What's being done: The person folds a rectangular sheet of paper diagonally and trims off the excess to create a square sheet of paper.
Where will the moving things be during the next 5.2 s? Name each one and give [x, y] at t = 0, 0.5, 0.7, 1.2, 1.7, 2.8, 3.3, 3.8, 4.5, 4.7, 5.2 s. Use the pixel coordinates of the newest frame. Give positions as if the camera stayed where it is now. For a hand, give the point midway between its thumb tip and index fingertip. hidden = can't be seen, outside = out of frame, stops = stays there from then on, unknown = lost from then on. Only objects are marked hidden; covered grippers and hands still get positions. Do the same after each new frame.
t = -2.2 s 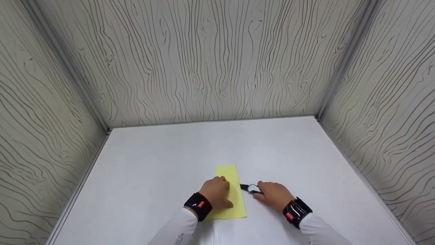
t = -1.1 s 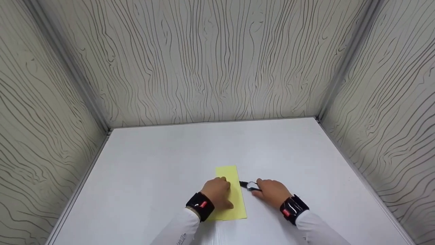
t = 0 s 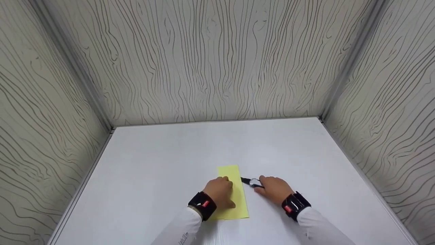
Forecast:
yellow paper sheet: [235, 193] [235, 194] [235, 193] [235, 193] [235, 194] [237, 201] stops

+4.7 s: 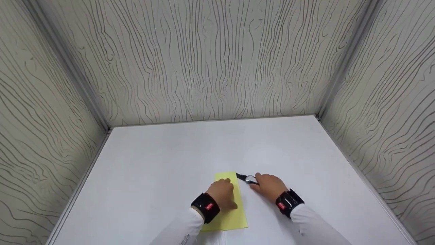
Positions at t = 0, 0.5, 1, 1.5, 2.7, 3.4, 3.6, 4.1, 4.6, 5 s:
black and yellow utility knife: [251, 180] [252, 180] [251, 177] [251, 176] [250, 172] [263, 164] [272, 163] [286, 160] [290, 160] [296, 161]
yellow paper sheet: [235, 200] [235, 200] [235, 200] [235, 200] [235, 200] [234, 195] [234, 193] [227, 195] [226, 195] [227, 191]
left hand: [237, 208] [237, 208] [237, 207] [236, 208] [236, 208] [239, 200] [238, 198] [224, 207] [216, 217] [218, 213]
right hand: [260, 191] [260, 191] [259, 191] [259, 190] [259, 187] [274, 179] [284, 175] [296, 176] [299, 176] [306, 172]

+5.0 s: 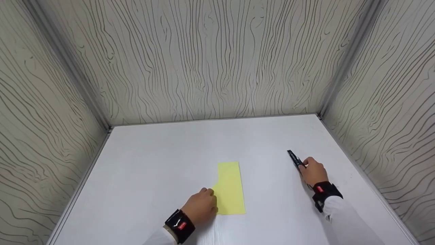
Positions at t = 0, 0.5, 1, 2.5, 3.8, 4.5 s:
yellow paper sheet: [228, 191] [229, 184] [229, 182] [223, 182] stops
yellow paper strip: hidden hidden hidden [232, 169] [237, 177] [235, 177]
left hand: [219, 213] [222, 206] stops
right hand: [307, 171] [311, 174] [295, 164] [234, 192] [238, 178] [238, 176]

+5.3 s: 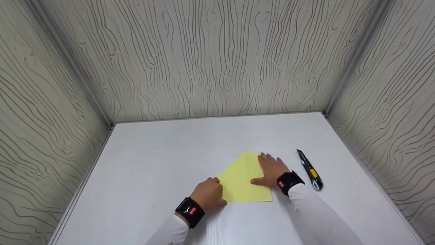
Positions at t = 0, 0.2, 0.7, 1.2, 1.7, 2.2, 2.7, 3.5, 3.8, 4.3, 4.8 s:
yellow paper sheet: [234, 184] [234, 184] [232, 183] [234, 182] [231, 180] [230, 178] [228, 171] [237, 171] [235, 168] [228, 177] [225, 182]
yellow paper strip: [257, 176] [260, 177] [267, 178] [269, 173] stops
left hand: [225, 206] [225, 206] [222, 200] [224, 202] [226, 201] [228, 196] [221, 179] [227, 175] [221, 177] [210, 177] [208, 184]
right hand: [261, 174] [264, 175] [271, 176] [254, 175] [245, 177] [242, 181] [245, 172] [254, 172] [260, 175] [259, 191] [256, 199]

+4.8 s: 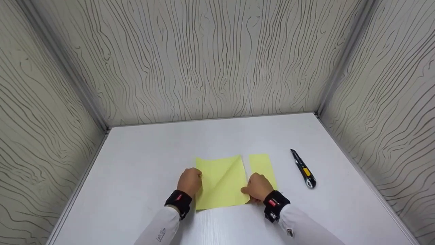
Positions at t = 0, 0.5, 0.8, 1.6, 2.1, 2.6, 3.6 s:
left hand: [204, 185] [215, 189] [215, 189] [224, 190] [220, 194] [212, 204] [205, 204]
right hand: [252, 199] [252, 196] [250, 192] [229, 191] [229, 186] [232, 180] [258, 167]

